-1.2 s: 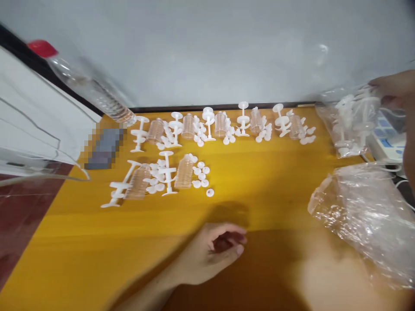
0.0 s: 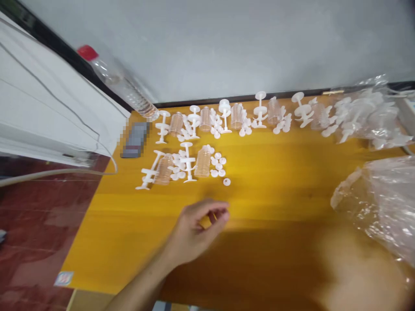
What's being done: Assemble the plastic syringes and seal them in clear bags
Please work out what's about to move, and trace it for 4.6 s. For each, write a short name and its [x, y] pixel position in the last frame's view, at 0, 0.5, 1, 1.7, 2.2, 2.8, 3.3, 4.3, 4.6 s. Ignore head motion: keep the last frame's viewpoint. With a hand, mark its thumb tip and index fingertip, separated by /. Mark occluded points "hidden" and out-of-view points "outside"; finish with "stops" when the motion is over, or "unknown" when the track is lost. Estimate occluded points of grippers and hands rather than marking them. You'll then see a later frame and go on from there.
clear syringe barrel: [203, 162] [205, 161] [175, 167] [218, 198] [217, 205] [219, 210] [223, 212] [227, 216] [232, 219]
long white nozzle: hidden hidden hidden [246, 203] [246, 207] [244, 214] [252, 214] [256, 220] [259, 225]
left hand: [227, 216]/[230, 210] [206, 182]/[204, 165] [166, 191]/[158, 171] [205, 203]/[208, 193] [206, 218]/[204, 202] [204, 206]/[207, 205] [215, 231]/[214, 216] [221, 233]/[221, 215] [222, 221]/[224, 214]

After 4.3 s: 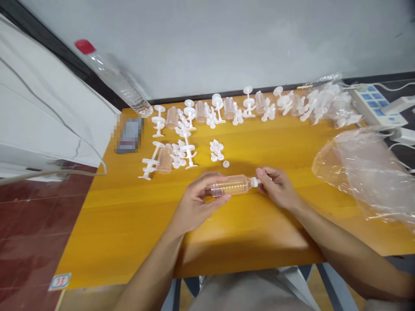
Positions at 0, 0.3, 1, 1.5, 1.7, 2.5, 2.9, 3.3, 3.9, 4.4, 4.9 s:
left hand: [229, 193]/[226, 182] [228, 185]/[228, 184] [223, 185]/[224, 182] [225, 191]/[226, 180] [226, 198]/[229, 186] [223, 186]/[225, 173] [224, 190]/[225, 175] [229, 193]/[233, 182] [232, 195]/[236, 184] [225, 190]/[223, 183] [212, 187]/[214, 166]
right hand: [254, 173]/[261, 188] [258, 173]/[274, 192] [253, 171]/[265, 188] [252, 174]/[267, 189] [252, 170]/[265, 190] [252, 169]/[267, 188] [255, 169]/[268, 191] [254, 169]/[267, 190] [253, 170]/[263, 188] [248, 184]/[253, 200] [247, 189]/[244, 189]

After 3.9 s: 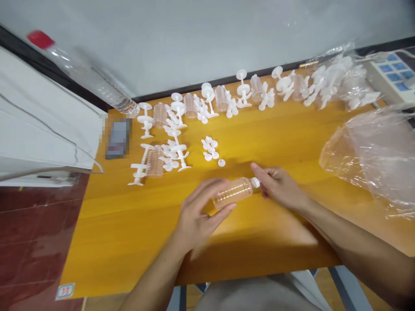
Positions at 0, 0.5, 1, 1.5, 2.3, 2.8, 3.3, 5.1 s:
clear syringe barrel: [233, 193] [225, 195] [216, 194] [249, 142] [237, 150] [236, 186] [237, 193] [212, 201]
long white nozzle: [256, 182] [254, 192] [251, 189] [278, 156] [277, 178] [276, 194] [269, 196] [255, 199]
white plunger with cap: [180, 151] [180, 151] [180, 151] [183, 158] [225, 208] [162, 187] [173, 192] [178, 201]
left hand: [227, 201]/[231, 188] [218, 197]/[216, 187] [200, 198]/[203, 171] [177, 157]/[182, 149] [257, 226]/[243, 194] [195, 197]/[188, 174] [212, 212]/[202, 182] [190, 211]/[184, 181]
right hand: [251, 170]/[263, 189] [245, 189]/[252, 205] [242, 196]/[241, 193] [274, 157]/[265, 163] [253, 169]/[244, 175] [267, 192]/[256, 192] [259, 195]/[248, 196] [320, 222]/[304, 212]

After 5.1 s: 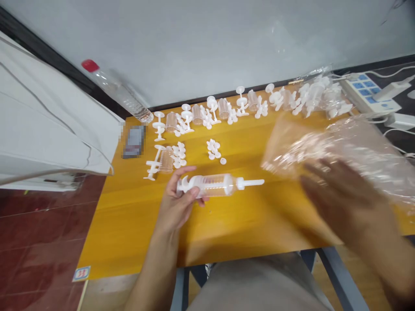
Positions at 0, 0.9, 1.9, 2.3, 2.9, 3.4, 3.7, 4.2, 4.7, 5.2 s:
clear syringe barrel: [216, 185] [202, 199] [229, 196] [236, 195] hidden hidden hidden hidden hidden hidden
long white nozzle: [249, 183] [225, 194] [245, 187] [255, 184] hidden hidden hidden hidden hidden hidden
white plunger with cap: [189, 185] [178, 203] [209, 207] [213, 213] [220, 193] [265, 165] [264, 178] [263, 151] [232, 141] [248, 132]
clear plastic bag: [305, 151] [274, 188] [256, 184] [251, 188] [244, 191] [270, 159] [275, 167] [275, 147] [242, 132] [256, 126]
left hand: [200, 189]/[193, 170] [192, 200]/[182, 189] [214, 218]/[209, 188] [214, 215]/[208, 200] [235, 206]/[190, 163] [251, 171]/[237, 109] [243, 143]/[240, 135] [209, 123]/[208, 121] [192, 141]/[191, 135] [215, 148]/[215, 142]
right hand: [300, 201]/[288, 194] [242, 197]/[238, 192] [235, 203]/[224, 198] [231, 211]/[219, 206] [240, 204]/[233, 181] [278, 127]/[269, 117] [278, 124]/[277, 139] [289, 85]/[295, 120] [256, 85]/[263, 116] [267, 76]/[267, 107]

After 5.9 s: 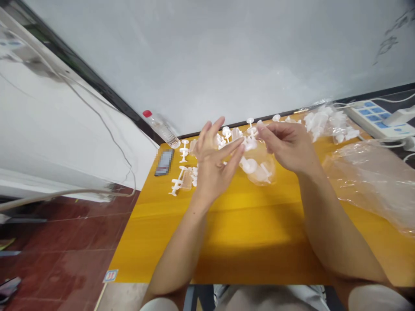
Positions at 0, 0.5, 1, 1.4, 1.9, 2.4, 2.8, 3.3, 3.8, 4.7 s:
clear plastic bag: [257, 160] [254, 157] [256, 163] [257, 159] [257, 154] [255, 160] [256, 159] [247, 159] [249, 157] [252, 157]
small white piping tip: hidden hidden [227, 172] [230, 157] hidden hidden hidden hidden hidden hidden
small white piping tip: hidden hidden hidden hidden hidden [222, 168] [246, 146] hidden hidden hidden
small white piping tip: hidden hidden hidden hidden hidden hidden hidden [225, 166] [219, 158] hidden
left hand: [243, 150]/[248, 142] [228, 172]/[227, 167] [230, 172]/[229, 168] [221, 161]/[220, 156] [228, 163]/[231, 152] [224, 170]/[223, 165] [244, 154]/[245, 144] [218, 153]/[215, 142] [218, 163]/[217, 161] unknown
right hand: [254, 127]/[262, 146] [264, 120]/[262, 138] [261, 125]/[263, 142] [257, 129]/[257, 146] [261, 122]/[252, 137] [262, 119]/[254, 131] [251, 128]/[243, 146] [264, 116]/[256, 134] [255, 122]/[256, 149] [264, 117]/[265, 147]

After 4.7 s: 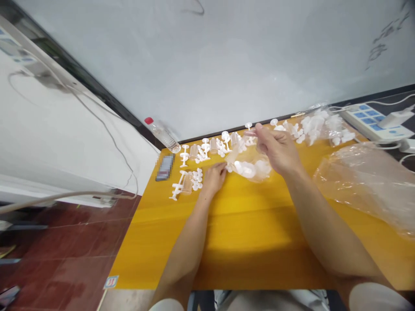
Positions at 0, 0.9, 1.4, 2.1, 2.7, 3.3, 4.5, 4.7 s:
clear syringe barrel: hidden hidden hidden [249, 221] [249, 216] [248, 211] [247, 214] [250, 214]
long white nozzle: hidden hidden hidden [263, 253] [258, 238] [257, 230] [257, 234] [261, 234]
white plunger with cap: [243, 168] [244, 170] [241, 184] [237, 200] stops
clear plastic bag: [249, 162] [250, 162] [252, 166] [251, 211] [247, 208] [248, 206] [247, 209] [250, 208]
right hand: [258, 124]/[261, 152] [254, 126]/[264, 154] [245, 134]/[252, 160] [251, 168]/[245, 166] [249, 175]/[246, 173] [248, 176]/[249, 172] [253, 176]/[253, 175] [253, 175]/[254, 173]

